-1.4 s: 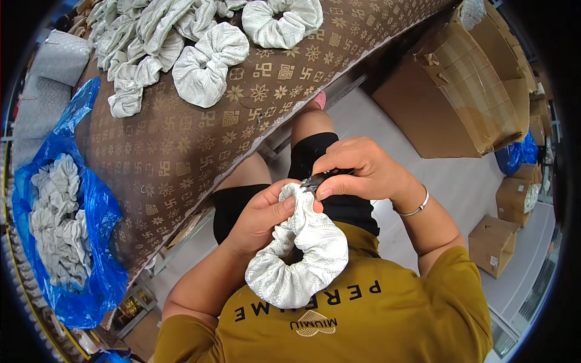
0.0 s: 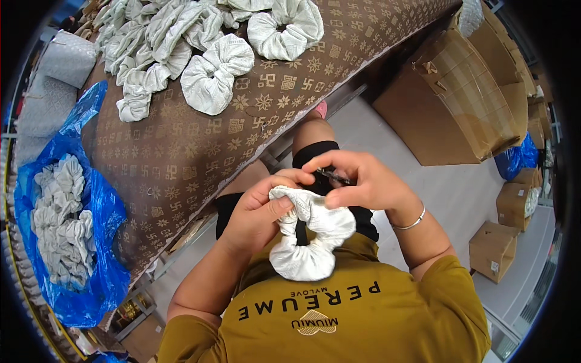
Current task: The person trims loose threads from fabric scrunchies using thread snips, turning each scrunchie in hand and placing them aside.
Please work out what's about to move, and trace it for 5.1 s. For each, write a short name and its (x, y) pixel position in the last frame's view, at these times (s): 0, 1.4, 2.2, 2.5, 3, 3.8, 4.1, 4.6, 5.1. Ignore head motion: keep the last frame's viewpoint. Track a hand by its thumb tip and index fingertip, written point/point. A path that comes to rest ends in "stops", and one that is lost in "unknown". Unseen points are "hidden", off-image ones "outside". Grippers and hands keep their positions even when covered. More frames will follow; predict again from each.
black thread snips: (334, 177) (355, 140) (347, 141) (363, 117) (348, 114) (305, 140) (300, 161) (314, 160) (309, 166)
white fabric scrunchie: (309, 232) (303, 188) (310, 191) (299, 176) (30, 246) hidden hidden hidden hidden
white fabric scrunchie: (134, 104) (134, 104) (134, 104) (134, 104) (134, 104) (200, 165) (243, 176) (261, 192) (272, 210)
left hand: (289, 198)/(300, 187) (282, 184)/(282, 165) (289, 190)/(296, 170) (266, 180)/(276, 165) (43, 263)/(31, 262) (169, 175)/(166, 153) (224, 168)/(227, 156) (260, 184)/(258, 163) (264, 186)/(270, 178)
right hand: (325, 194)/(318, 178) (330, 166)/(327, 161) (335, 156)/(328, 148) (340, 132)/(343, 138) (336, 126)/(334, 140) (275, 161)/(269, 152) (265, 175)/(268, 175) (286, 175)/(288, 183) (314, 179)/(307, 166)

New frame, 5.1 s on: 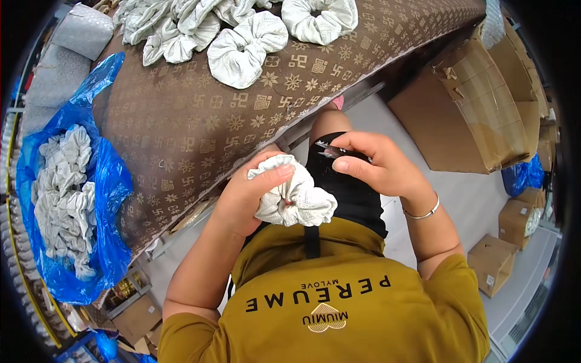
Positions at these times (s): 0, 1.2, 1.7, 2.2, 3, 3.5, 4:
black thread snips: (334, 152) (330, 149) (336, 153) (332, 159) (355, 141) (340, 144) (340, 154)
white fabric scrunchie: (292, 192) (298, 197) (300, 189) (299, 191) (297, 189) (308, 162) (296, 185)
left hand: (287, 167)/(292, 160) (300, 177)/(302, 172) (292, 167)/(300, 163) (295, 171)/(293, 167) (301, 182)/(294, 170) (320, 208)/(311, 172) (283, 162)/(284, 157)
right hand: (338, 165)/(331, 152) (332, 176)/(329, 164) (323, 171)/(319, 176) (335, 176)/(327, 165) (345, 167)/(341, 154) (321, 163)/(323, 171) (326, 177)/(322, 175)

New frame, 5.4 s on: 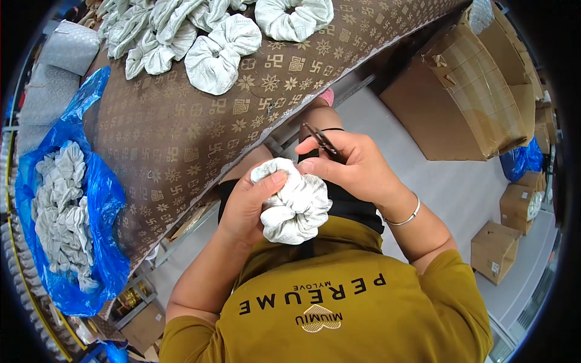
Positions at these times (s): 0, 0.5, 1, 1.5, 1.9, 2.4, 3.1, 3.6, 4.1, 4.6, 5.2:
black thread snips: (324, 143) (330, 163) (326, 168) (323, 172) (332, 156) (325, 179) (330, 161) (329, 179) (330, 170) (332, 156) (329, 144)
white fabric scrunchie: (292, 202) (298, 206) (293, 212) (298, 217) (295, 214) (296, 223) (297, 223) (296, 218) (296, 218) (296, 208) (296, 203)
left hand: (283, 174)/(299, 168) (290, 173)/(300, 168) (286, 177)/(300, 173) (293, 178)/(313, 179) (290, 181)/(304, 177) (292, 190)/(306, 186) (293, 190)/(307, 188) (289, 183)/(305, 186) (290, 186)/(303, 188) (288, 184)/(295, 173) (287, 181)/(290, 170)
right hand: (309, 164)/(305, 159) (311, 168)/(315, 165) (339, 179)/(327, 155) (333, 185)/(322, 167) (337, 175)/(328, 157) (335, 188)/(324, 172) (336, 180)/(328, 162) (338, 193)/(328, 168) (338, 188)/(330, 169) (327, 176)/(319, 163) (318, 165)/(310, 162)

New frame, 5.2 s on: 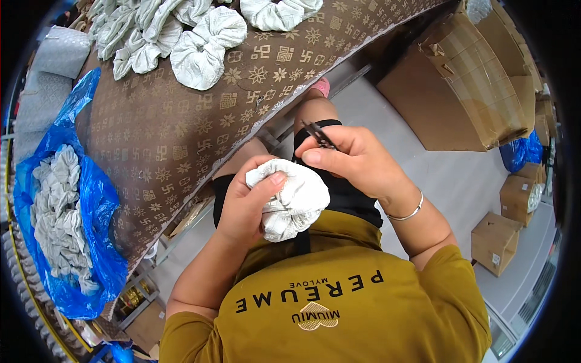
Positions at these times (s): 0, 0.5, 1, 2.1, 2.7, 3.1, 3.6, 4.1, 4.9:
black thread snips: (320, 137) (306, 163) (309, 155) (320, 144) (327, 150) (317, 173) (334, 145) (345, 139) (336, 138)
white fabric scrunchie: (289, 199) (275, 186) (276, 183) (294, 200) (290, 202) (294, 212) (296, 181) (295, 172) (280, 161)
left hand: (278, 177)/(281, 165) (276, 178)/(273, 167) (275, 180)/(272, 167) (289, 188)/(290, 154) (289, 188)/(287, 160) (289, 195)/(294, 165) (289, 185)/(279, 144) (270, 168)/(265, 142) (296, 184)/(289, 138)
right hand: (310, 159)/(301, 156) (315, 176)/(314, 177) (314, 171)/(314, 172) (308, 167)/(307, 167) (336, 160)/(326, 156) (326, 179)/(316, 175) (321, 169)/(323, 163) (331, 156)/(334, 155) (323, 157)/(322, 157)

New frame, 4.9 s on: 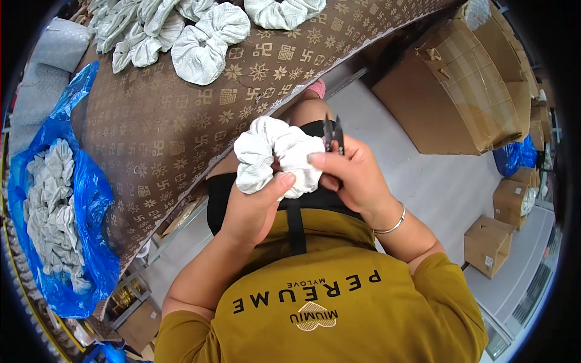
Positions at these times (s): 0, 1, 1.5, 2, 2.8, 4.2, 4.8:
black thread snips: (333, 136) (320, 131) (342, 134) (305, 155) (313, 150) (317, 152) (331, 133)
white fabric scrunchie: (277, 158) (273, 155) (257, 152) (266, 161) (267, 161) (262, 152) (279, 160)
left hand: (292, 181)/(285, 136) (282, 166)/(283, 132) (271, 155)/(266, 129) (272, 161)/(276, 138) (271, 165)/(278, 141) (254, 149)/(276, 138) (257, 153)/(280, 140)
right hand: (320, 155)/(318, 155) (300, 150)/(305, 161) (313, 150)/(317, 153) (305, 170)/(300, 152) (311, 168)/(309, 152) (300, 170)/(288, 170) (309, 149)/(307, 143)

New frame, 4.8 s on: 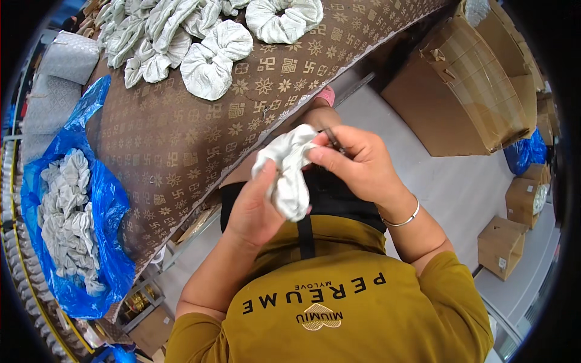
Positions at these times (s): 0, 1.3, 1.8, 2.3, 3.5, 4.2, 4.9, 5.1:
black thread snips: (334, 142) (336, 142) (326, 155) (324, 163) (315, 159) (321, 161) (326, 165) (318, 174)
white fabric scrunchie: (287, 169) (300, 188) (301, 195) (304, 203) (290, 176) (308, 212) (304, 219) (304, 224)
left hand: (266, 163)/(287, 149) (287, 174)/(297, 163) (289, 176)/(297, 167) (289, 179)/(300, 175) (292, 187)/(285, 170) (292, 192)/(295, 181) (297, 195)/(301, 189) (300, 199)/(304, 194)
right hand: (314, 158)/(312, 152) (326, 157)/(329, 165) (315, 170)/(309, 162) (331, 170)/(329, 167) (314, 172)/(313, 179) (314, 191)/(309, 187) (315, 183)/(315, 183) (310, 190)/(310, 190)

